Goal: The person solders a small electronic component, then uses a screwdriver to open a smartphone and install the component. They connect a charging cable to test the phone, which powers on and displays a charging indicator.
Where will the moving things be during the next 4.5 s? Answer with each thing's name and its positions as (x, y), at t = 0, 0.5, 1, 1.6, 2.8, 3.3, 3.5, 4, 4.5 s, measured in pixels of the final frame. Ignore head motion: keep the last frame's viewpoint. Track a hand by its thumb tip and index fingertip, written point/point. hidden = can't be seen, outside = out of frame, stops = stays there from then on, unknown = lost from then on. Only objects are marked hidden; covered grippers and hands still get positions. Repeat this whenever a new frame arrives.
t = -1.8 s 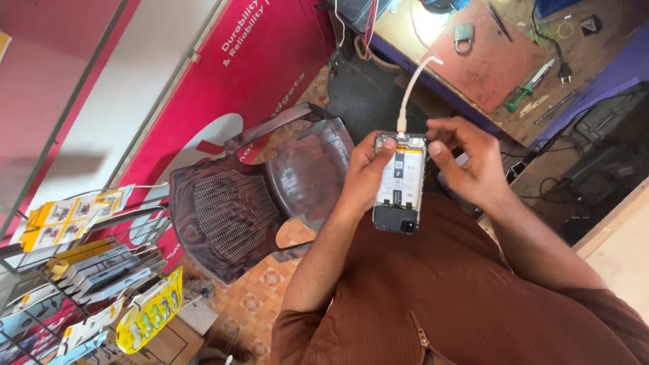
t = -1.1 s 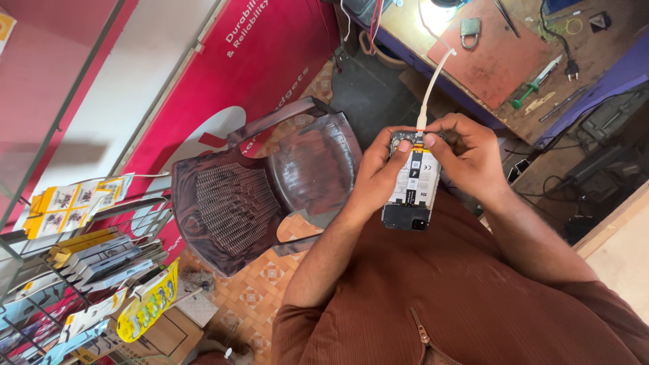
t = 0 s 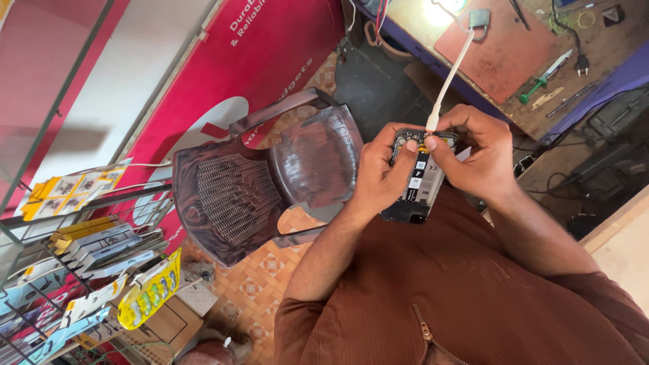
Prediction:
smartphone with back cover removed: (418, 176) (417, 182) (363, 219) (348, 212) (410, 141) (421, 128) (420, 127) (398, 159) (393, 178)
white charging cable: (453, 69) (461, 67) (421, 103) (403, 93) (455, 31) (458, 20) (453, 17) (445, 34) (419, 51)
left hand: (415, 141)/(423, 133) (415, 148)/(423, 139) (368, 186)/(374, 184) (342, 180)/(349, 176) (409, 102)/(418, 98) (419, 88)/(427, 84) (417, 85)/(425, 82) (405, 126)/(409, 124) (406, 151)/(408, 148)
right hand: (432, 139)/(438, 128) (429, 132)/(430, 125) (425, 48)/(415, 33) (421, 35)/(406, 26) unknown

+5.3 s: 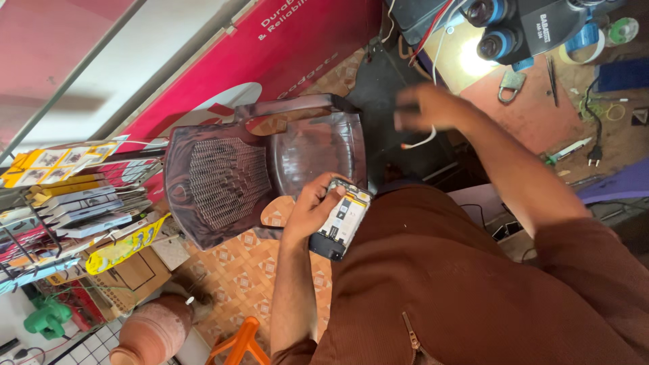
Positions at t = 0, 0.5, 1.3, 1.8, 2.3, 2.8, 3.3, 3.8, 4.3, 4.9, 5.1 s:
smartphone with back cover removed: (341, 220) (359, 187) (352, 203) (359, 217) (355, 214) (358, 203) (364, 196) (369, 194) (309, 199) (331, 188) (337, 188)
white charging cable: (434, 83) (401, 69) (401, 69) hidden hidden hidden hidden hidden hidden hidden hidden
red multi-head charging cable: (430, 28) (421, 45) (420, 112) (425, 122) (409, 155) (401, 161) (398, 165) (399, 161) (315, 150) (348, 118) (360, 109)
left hand: (344, 187)/(352, 187) (353, 182)/(355, 174) (348, 199)/(352, 188) (353, 198)/(360, 188) (352, 205)/(356, 194) (353, 203)/(355, 192) (362, 193)/(362, 183) (363, 188)/(366, 179) (303, 173)/(302, 169) (324, 158)/(327, 150) (332, 152)/(337, 146)
right hand: (387, 122)/(387, 110) (392, 31)/(401, 29) (400, 119)/(398, 131) (420, 146)/(414, 114) (388, 184)/(392, 168) (385, 189)/(390, 179) (393, 185)/(397, 182) (395, 176)/(399, 170) (375, 302)/(359, 246) (394, 267)/(363, 238) (395, 212)/(397, 178)

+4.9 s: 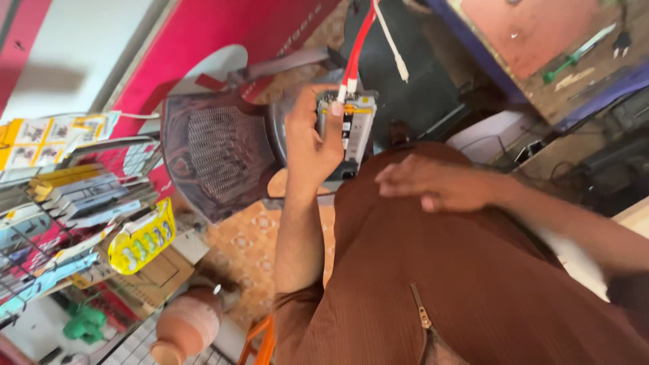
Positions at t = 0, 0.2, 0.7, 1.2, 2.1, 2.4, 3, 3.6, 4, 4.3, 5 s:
smartphone with back cover removed: (350, 134) (356, 132) (384, 133) (360, 132) (336, 118) (337, 120) (346, 123) (349, 127) (346, 126) (343, 122) (367, 121)
red multi-head charging cable: (363, 30) (375, 17) (410, 6) outside outside outside outside outside outside outside outside
left hand: (338, 99)/(339, 92) (345, 91)/(349, 85) (379, 92)/(386, 88) (364, 76)/(386, 68) (324, 62)/(341, 71) (330, 72)/(342, 72) (341, 62)/(350, 76) (340, 64)/(352, 78) (326, 64)/(348, 73) (331, 62)/(350, 73) (346, 65)/(368, 63)
right hand: (431, 210)/(391, 189) (420, 157)/(415, 122) (450, 71)/(436, 77) (508, 43)/(449, 62) (493, 61)/(439, 84) (485, 63)/(434, 86) (467, 75)/(427, 91) (456, 80)/(423, 104) (452, 84)/(416, 100) (450, 84)/(415, 103) (446, 84)/(413, 102)

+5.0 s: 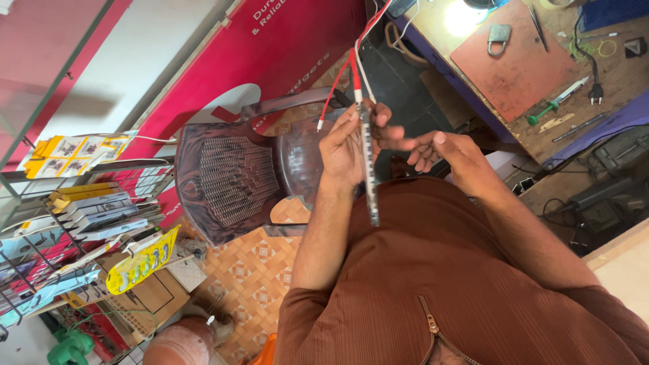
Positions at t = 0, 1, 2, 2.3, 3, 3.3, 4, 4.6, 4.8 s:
smartphone with back cover removed: (369, 162) (418, 161) (416, 167) (355, 162) (359, 160) (382, 151) (385, 147) (380, 154) (354, 156)
red multi-head charging cable: (353, 51) (418, 65) (417, 64) (366, 56) (349, 58) (341, 61) (343, 63) (347, 63) (353, 61)
left hand: (353, 114)/(372, 113) (413, 141)/(411, 129) (406, 137)/(411, 126) (347, 116)/(359, 112) (342, 114)/(357, 107) (351, 114)/(368, 109) (355, 113)/(370, 105) (352, 115)/(368, 110) (344, 118)/(354, 107)
right hand: (440, 133)/(411, 147) (424, 140)/(434, 125) (426, 142)/(435, 113) (526, 143)/(483, 97) (475, 153)/(449, 130) (428, 166)/(422, 159) stops

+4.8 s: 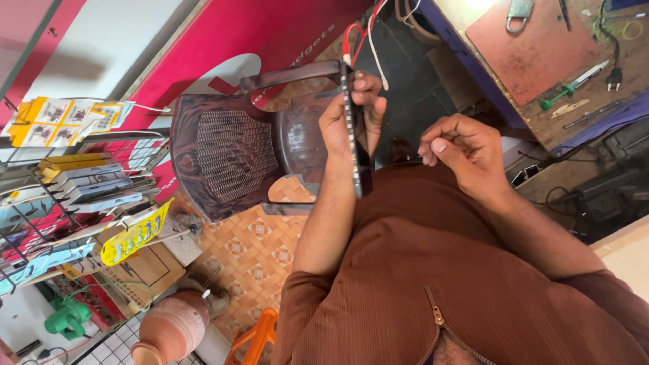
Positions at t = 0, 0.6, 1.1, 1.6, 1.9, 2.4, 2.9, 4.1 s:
smartphone with back cover removed: (356, 132) (348, 134) (334, 151) (350, 161) (412, 153) (433, 158) (429, 157) (364, 151)
red multi-head charging cable: (359, 27) (354, 27) (332, 33) (351, 36) (410, 37) (448, 49) (449, 51) (379, 35)
left hand: (347, 90)/(358, 79) (335, 106)/(351, 92) (332, 109)/(334, 112) (346, 115)/(355, 118) (405, 120)/(412, 113) (428, 138)/(435, 122) (420, 136)/(431, 123) (363, 103)/(372, 92)
right hand: (434, 142)/(429, 140) (441, 140)/(433, 138) (439, 144)/(433, 141) (442, 144)/(435, 139) (459, 145)/(457, 122) (440, 138)/(455, 126) (433, 139)/(452, 129) (485, 140)/(472, 99)

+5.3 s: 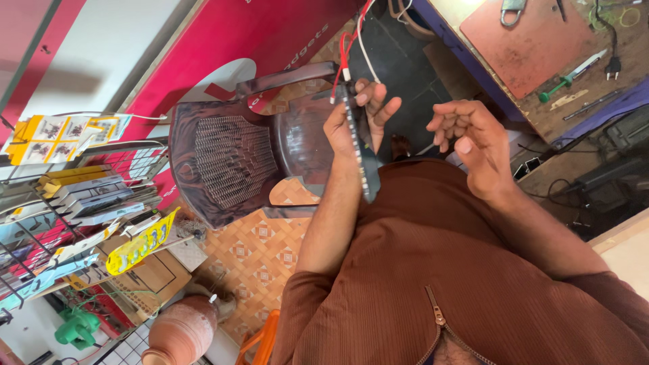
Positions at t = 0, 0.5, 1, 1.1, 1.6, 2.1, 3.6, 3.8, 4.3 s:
smartphone with back cover removed: (361, 142) (396, 115) (400, 125) (397, 127) (356, 144) (351, 150) (363, 150) (400, 121) (490, 82)
red multi-head charging cable: (350, 36) (346, 38) (367, 31) (371, 27) (366, 34) (357, 39) (351, 42) (353, 48) (393, 60)
left hand: (349, 99)/(360, 89) (363, 86)/(378, 76) (376, 91)/(383, 82) (377, 92)/(384, 85) (351, 105)/(362, 90) (346, 103)/(353, 105) (355, 100)/(363, 98) (367, 88)/(377, 80) (452, 71)/(461, 70)
right hand: (463, 140)/(440, 109) (437, 138)/(418, 127) (425, 146)/(418, 148) (428, 144)/(418, 151) (456, 126)/(421, 134) (453, 130)/(419, 139) (436, 140)/(411, 145) (435, 144)/(414, 141) (500, 88)/(504, 74)

